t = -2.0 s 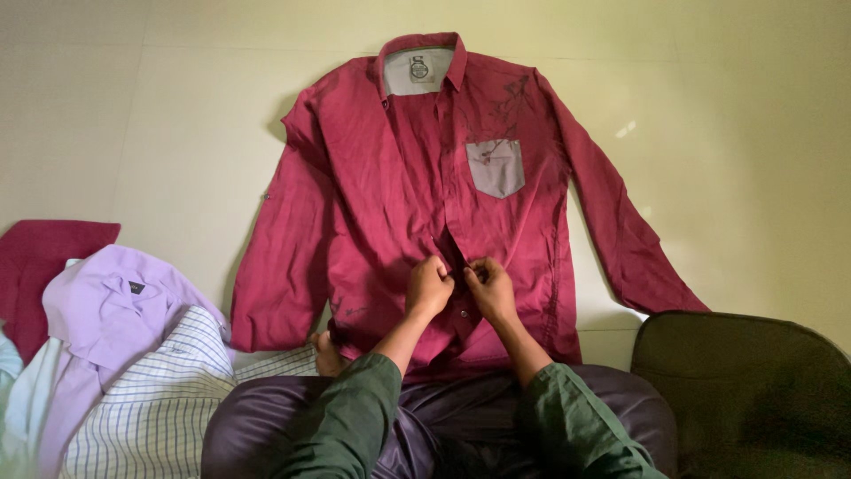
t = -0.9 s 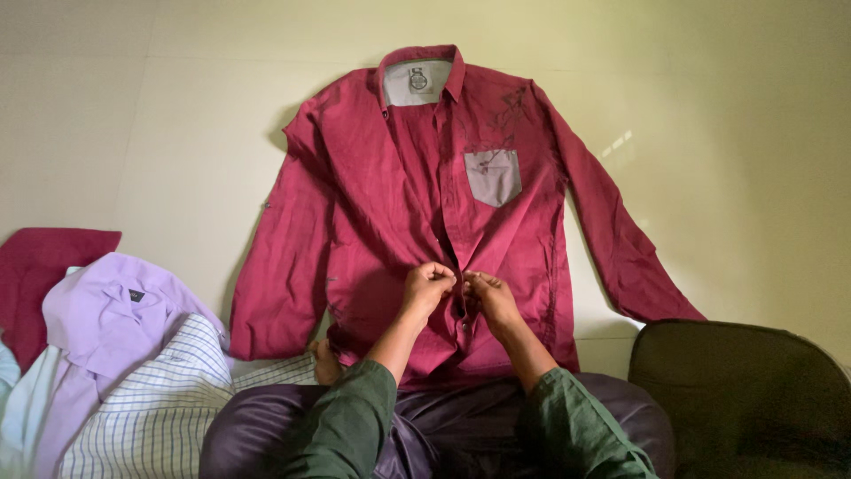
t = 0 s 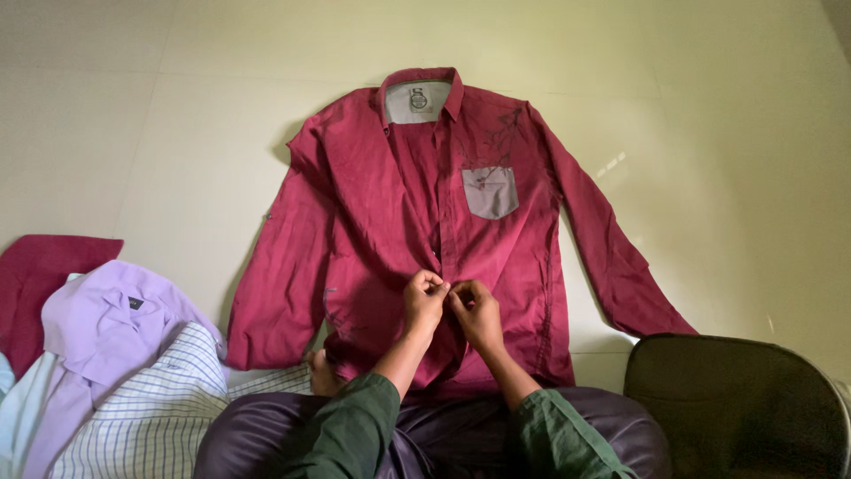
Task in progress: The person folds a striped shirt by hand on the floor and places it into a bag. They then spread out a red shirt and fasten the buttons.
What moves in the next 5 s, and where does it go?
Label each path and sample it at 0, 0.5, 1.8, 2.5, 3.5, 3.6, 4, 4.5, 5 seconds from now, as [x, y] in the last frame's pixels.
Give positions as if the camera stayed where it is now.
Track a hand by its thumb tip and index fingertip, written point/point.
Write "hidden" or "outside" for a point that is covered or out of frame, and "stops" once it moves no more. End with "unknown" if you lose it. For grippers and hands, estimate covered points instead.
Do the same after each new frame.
maroon shirt with grey chest pocket: [437, 237] [442, 237] [439, 254] stops
left hand: [448, 282]/[441, 283] [441, 293]/[439, 289] [442, 297]/[440, 295] [445, 300]/[446, 297] [460, 275]/[458, 269] stops
right hand: [453, 294]/[456, 290] [470, 290]/[467, 289] [451, 306]/[462, 288] [459, 296]/[462, 292] [473, 280]/[468, 276] [472, 280]/[467, 277] [482, 275]/[472, 279] [466, 282]/[468, 280] [460, 285]/[465, 280]

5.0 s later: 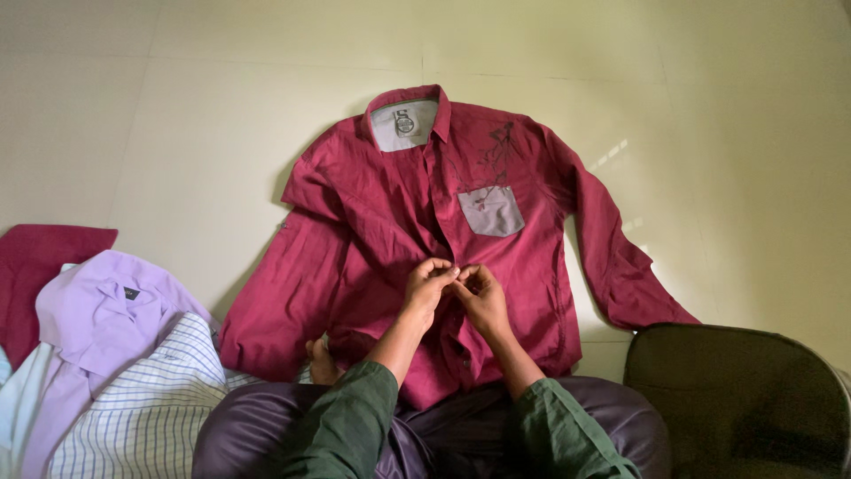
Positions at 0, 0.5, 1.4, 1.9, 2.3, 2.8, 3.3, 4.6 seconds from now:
left hand: [455, 270]/[453, 267] [454, 266]/[451, 264] [426, 288]/[423, 275] [430, 266]/[434, 262] [420, 270]/[421, 265] [439, 256]/[437, 253] [446, 252]/[448, 248] [449, 256]/[444, 257]
right hand: [454, 282]/[460, 277] [464, 277]/[460, 274] [458, 301]/[464, 283] [454, 268]/[457, 263] [450, 274]/[459, 264] [469, 258]/[464, 252] [462, 256]/[459, 250] [447, 267]/[453, 260]

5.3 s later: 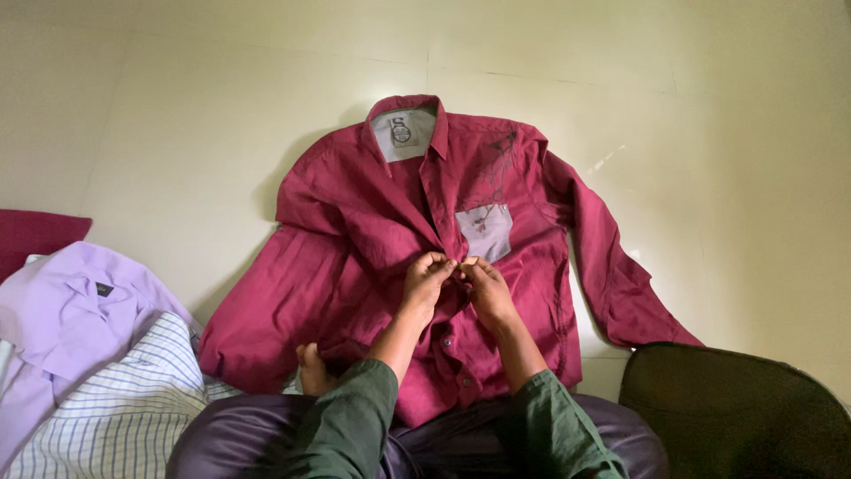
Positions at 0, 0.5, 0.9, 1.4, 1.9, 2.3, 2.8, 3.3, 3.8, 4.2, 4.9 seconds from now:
maroon shirt with grey chest pocket: [432, 253] [432, 251] [435, 253] [434, 274] stops
left hand: [453, 262]/[452, 262] [451, 266]/[443, 252] [422, 268]/[424, 246] [422, 254]/[416, 253] [384, 189]/[384, 191] [407, 175]/[399, 156] [422, 279]/[426, 265] [430, 283]/[432, 274] [436, 276]/[428, 275] [437, 272]/[435, 269] [443, 270]/[444, 266]
right hand: [467, 264]/[463, 265] [466, 263]/[464, 259] [460, 271]/[468, 262] [467, 286]/[481, 294] [433, 297]/[447, 298] [434, 297]/[444, 295] [439, 299]/[450, 298] [440, 287]/[453, 279] [454, 282]/[459, 278] [453, 273]/[454, 273] [455, 273]/[449, 271]

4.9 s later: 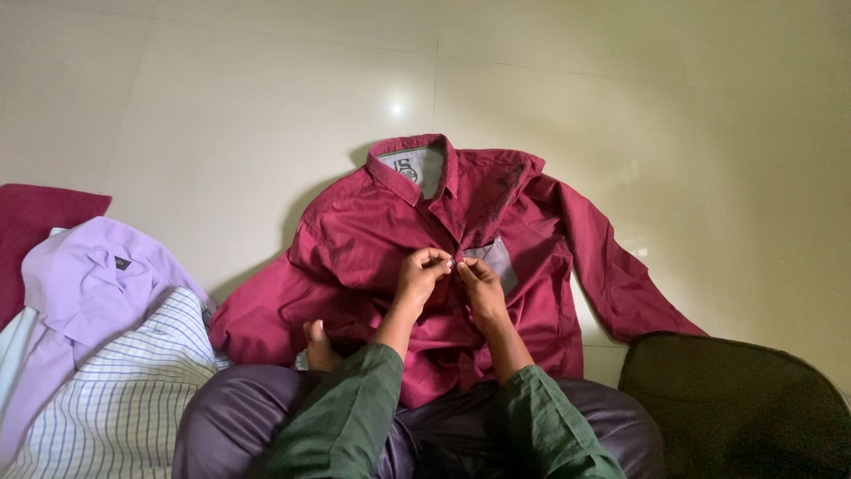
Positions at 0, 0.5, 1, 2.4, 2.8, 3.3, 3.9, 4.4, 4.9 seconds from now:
left hand: [449, 261]/[450, 258] [452, 258]/[450, 256] [452, 256]/[449, 255] [442, 250]/[437, 252] [442, 251]/[436, 251] [441, 252]/[434, 253] [446, 258]/[439, 255] [425, 243]/[427, 226] [430, 260]/[433, 248]
right hand: [461, 264]/[455, 263] [458, 265]/[456, 262] [461, 264]/[456, 257] [446, 261]/[451, 257] [448, 261]/[453, 256] [448, 263]/[451, 258] [455, 262]/[451, 264] [452, 252]/[450, 238] [438, 262]/[457, 254]

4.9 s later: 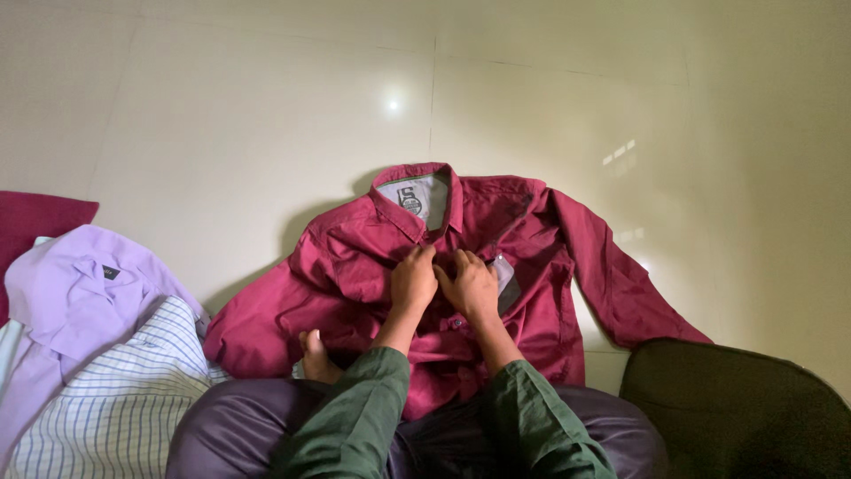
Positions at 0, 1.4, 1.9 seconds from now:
left hand: [429, 267]/[432, 255] [441, 252]/[440, 250] [442, 251]/[442, 249]
right hand: [437, 269]/[456, 261] [454, 257]/[449, 254] [452, 259]/[447, 253]

